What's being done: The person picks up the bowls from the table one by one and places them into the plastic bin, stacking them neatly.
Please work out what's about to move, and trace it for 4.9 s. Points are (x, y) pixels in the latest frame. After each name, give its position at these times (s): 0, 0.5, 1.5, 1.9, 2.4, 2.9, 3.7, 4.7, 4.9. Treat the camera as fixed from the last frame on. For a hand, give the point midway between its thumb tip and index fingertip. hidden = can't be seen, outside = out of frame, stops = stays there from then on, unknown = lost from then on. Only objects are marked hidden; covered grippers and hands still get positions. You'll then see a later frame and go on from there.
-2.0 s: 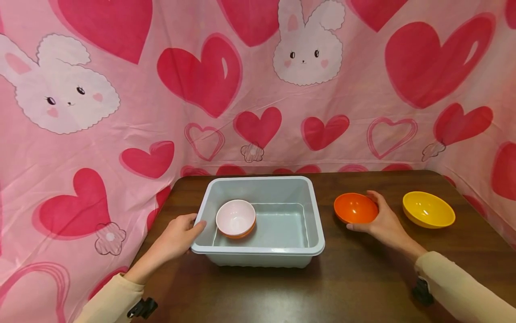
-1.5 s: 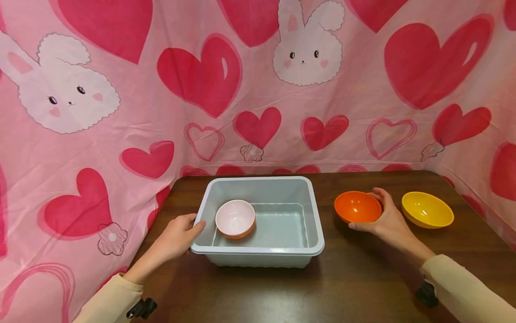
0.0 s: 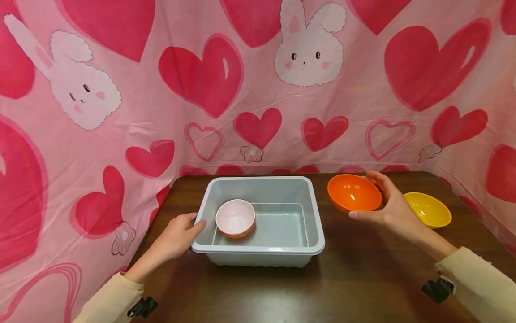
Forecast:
orange bowl: (354, 194) (346, 189) (333, 178) (326, 177) (315, 176) (303, 173) (284, 170) (256, 168) (253, 170)
right hand: (363, 192) (354, 186) (340, 176) (332, 174) (320, 172) (308, 169) (289, 165) (259, 163) (255, 165)

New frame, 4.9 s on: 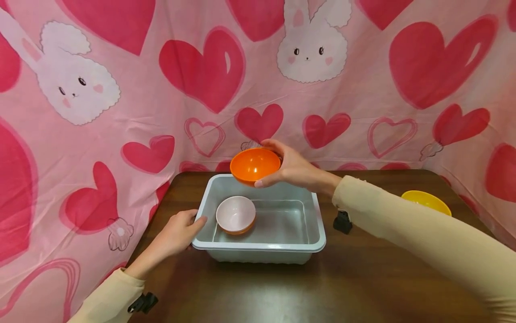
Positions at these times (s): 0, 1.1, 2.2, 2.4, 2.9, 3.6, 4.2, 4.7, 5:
orange bowl: (255, 167) (236, 179) (232, 188) (230, 189) (228, 196) (230, 200) (230, 204) stops
right hand: (257, 162) (237, 174) (232, 185) (231, 187) (229, 193) (232, 197) (232, 201) stops

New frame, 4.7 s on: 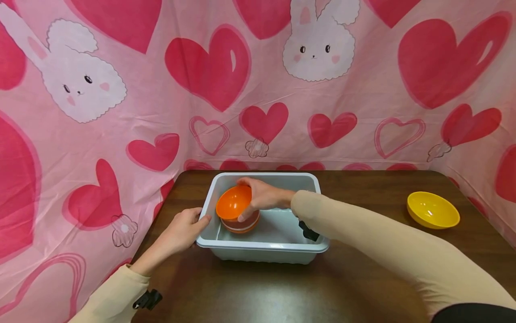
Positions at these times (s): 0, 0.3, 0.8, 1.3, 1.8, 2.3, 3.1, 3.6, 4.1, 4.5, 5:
right hand: (235, 201) (235, 202) (236, 203) (237, 205) (239, 208) (239, 209) (237, 214) stops

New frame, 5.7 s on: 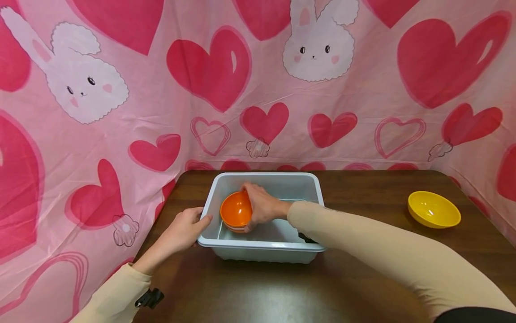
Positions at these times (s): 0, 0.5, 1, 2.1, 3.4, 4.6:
right hand: (240, 211) (239, 205) (238, 190) (264, 184) (318, 205) (345, 215)

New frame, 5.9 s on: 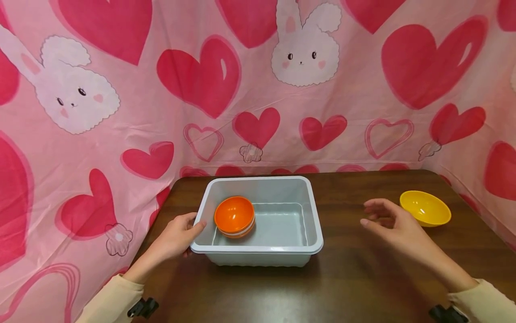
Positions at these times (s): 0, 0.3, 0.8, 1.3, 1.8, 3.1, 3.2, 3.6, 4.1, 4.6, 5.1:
right hand: (366, 214) (375, 212) (393, 206) (412, 199) (436, 195) (442, 208) (441, 208) stops

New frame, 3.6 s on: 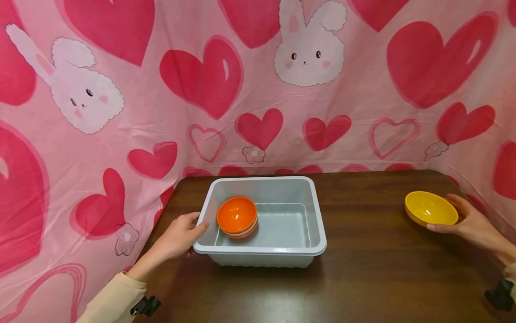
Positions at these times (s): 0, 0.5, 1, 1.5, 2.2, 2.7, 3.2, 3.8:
yellow bowl: (431, 209) (431, 210) (431, 212) (429, 211) (429, 207) (430, 206) (425, 203) (414, 200)
right hand: (446, 208) (444, 207) (447, 210) (445, 208) (445, 204) (444, 203) (439, 199) (425, 197)

